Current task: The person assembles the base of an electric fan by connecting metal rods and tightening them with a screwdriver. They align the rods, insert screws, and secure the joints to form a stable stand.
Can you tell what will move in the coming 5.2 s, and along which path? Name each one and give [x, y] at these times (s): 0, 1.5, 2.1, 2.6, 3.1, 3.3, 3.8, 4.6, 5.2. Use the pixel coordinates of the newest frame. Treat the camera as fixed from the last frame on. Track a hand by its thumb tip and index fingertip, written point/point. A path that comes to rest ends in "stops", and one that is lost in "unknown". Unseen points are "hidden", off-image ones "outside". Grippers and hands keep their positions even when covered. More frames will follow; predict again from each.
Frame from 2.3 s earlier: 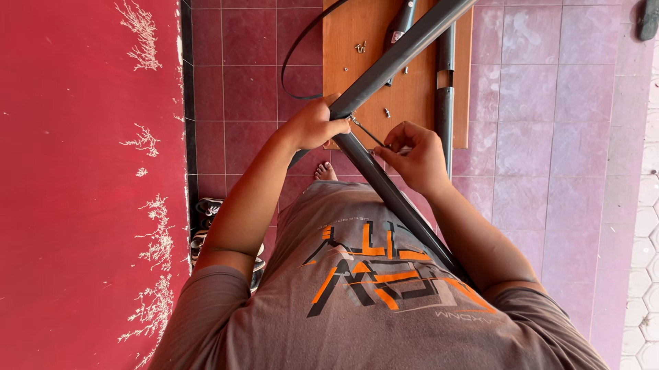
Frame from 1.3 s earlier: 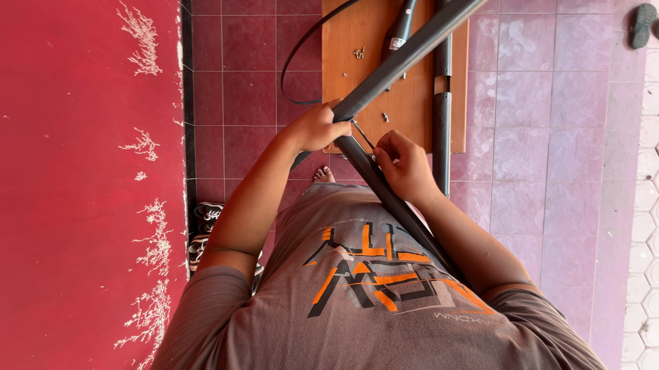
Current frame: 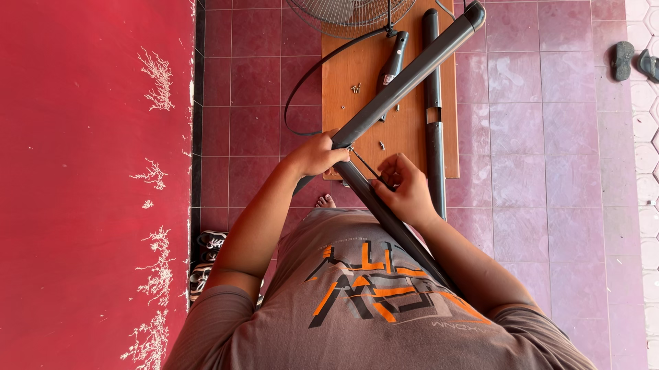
right hand: [373, 181]/[380, 169] [379, 182]/[380, 177] [376, 183]/[381, 176] [374, 181]/[379, 181] [374, 179]/[374, 184] [372, 183]/[379, 177] [376, 181]/[378, 181] [376, 183]/[382, 185] [372, 181]/[379, 189]

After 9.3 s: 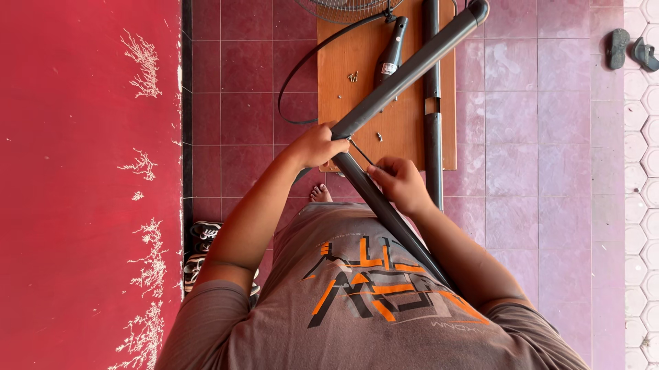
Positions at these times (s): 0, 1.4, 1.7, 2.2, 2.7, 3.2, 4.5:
grey fan stand pole with attached base bar: [354, 174] [357, 172] [358, 164] [381, 124] [380, 118] [378, 118] [376, 125]
black-handled screwdriver: [373, 164] [381, 165] [379, 171] [378, 153] [372, 143] [372, 143] [369, 138]
left hand: [347, 146]/[344, 144] [348, 140]/[348, 139] [345, 137]/[345, 133] [341, 105]/[341, 92] [344, 102]/[344, 93] [344, 101]/[343, 92] [340, 108]/[341, 97]
right hand: [370, 169]/[377, 176] [378, 168]/[389, 178] [381, 179]/[397, 177] [380, 160]/[384, 154] [375, 149]/[378, 140] stops

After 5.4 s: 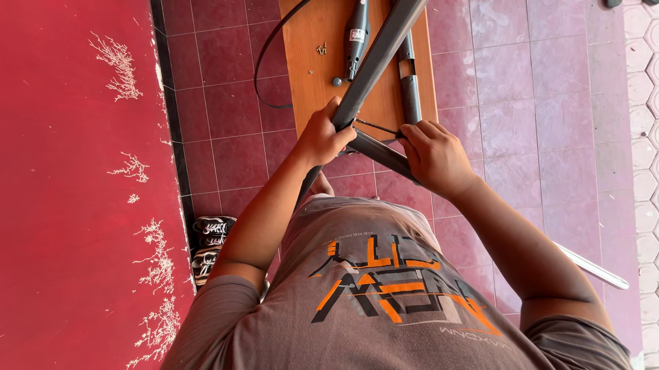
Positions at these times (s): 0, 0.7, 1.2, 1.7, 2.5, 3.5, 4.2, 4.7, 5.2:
grey fan stand pole with attached base bar: [376, 151] [376, 149] [375, 151] [376, 160] [404, 168] [413, 165] [416, 173] [420, 175] [398, 161]
grey notched base bar: [407, 68] [407, 68] [407, 68] [407, 68] [407, 68] [451, 36] [478, 31] [430, 96] [418, 152]
black-handled screwdriver: [393, 132] [393, 136] [394, 141] [388, 145] [428, 177] [436, 173] [441, 178] [450, 178] [428, 163]
left hand: [352, 130]/[347, 120] [353, 130]/[352, 116] [353, 131]/[352, 118] [352, 137]/[354, 122] [399, 138]/[388, 130] [412, 92]/[396, 95] [409, 105]/[398, 98] [388, 112]/[382, 96] [361, 130]/[373, 101]
right hand: [403, 140]/[403, 132] [402, 143]/[402, 134] [396, 149]/[400, 143] [390, 151]/[393, 164] [416, 193]/[437, 190] [424, 186]/[442, 186] [426, 192]/[447, 191] [431, 199]/[454, 195] [414, 194]/[437, 184]

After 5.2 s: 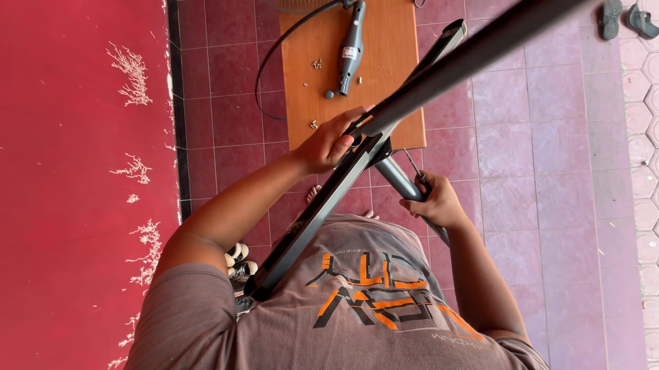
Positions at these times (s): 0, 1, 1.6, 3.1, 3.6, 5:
grey fan stand pole with attached base bar: [389, 169] [371, 163] [358, 162] [303, 176] [304, 169] [324, 163]
grey notched base bar: [360, 129] [337, 131] [331, 129] [259, 136] [263, 130] [284, 120]
black-handled screwdriver: [418, 172] [398, 171] [383, 169] [381, 129] [379, 132] [312, 120]
left hand: [351, 134]/[364, 108] [333, 134]/[358, 109] [347, 162]/[347, 107] [273, 149]/[273, 137] [275, 141]/[275, 130] [300, 132]/[302, 122]
right hand: [403, 201]/[427, 193] [382, 202]/[401, 192] [367, 199]/[380, 192] [380, 137]/[384, 132] [378, 134]/[383, 131] [306, 126]/[312, 123]

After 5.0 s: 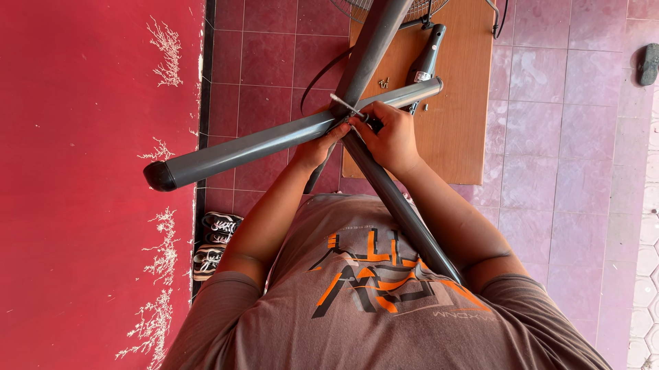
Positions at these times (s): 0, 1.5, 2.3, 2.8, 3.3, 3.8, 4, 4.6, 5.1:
grey fan stand pole with attached base bar: [364, 159] [362, 164] [361, 160] [371, 161] [390, 162] stops
grey notched base bar: [341, 111] [336, 123] [336, 119] [348, 115] [375, 113] stops
black-handled screwdriver: [361, 115] [466, 124] [406, 128] [415, 139] [410, 123] [401, 116] [397, 118] [394, 117] [389, 119]
small metal screw: hidden [408, 128] hidden hidden [394, 125] [384, 122] [383, 123] hidden hidden
left hand: [345, 126]/[347, 117] [342, 132]/[343, 120] [341, 128]/[341, 122] [353, 126]/[353, 117] [377, 124]/[380, 117] [376, 125]/[379, 118] [376, 124]/[379, 118] [376, 124]/[380, 117] [370, 126]/[374, 116]
right hand: [355, 121]/[361, 118] [460, 121]/[454, 126] [413, 133]/[414, 129] [416, 144]/[418, 140] [398, 130]/[401, 130] [388, 124]/[390, 121] [386, 122]/[390, 117] [387, 121]/[392, 119] [384, 125]/[388, 117]

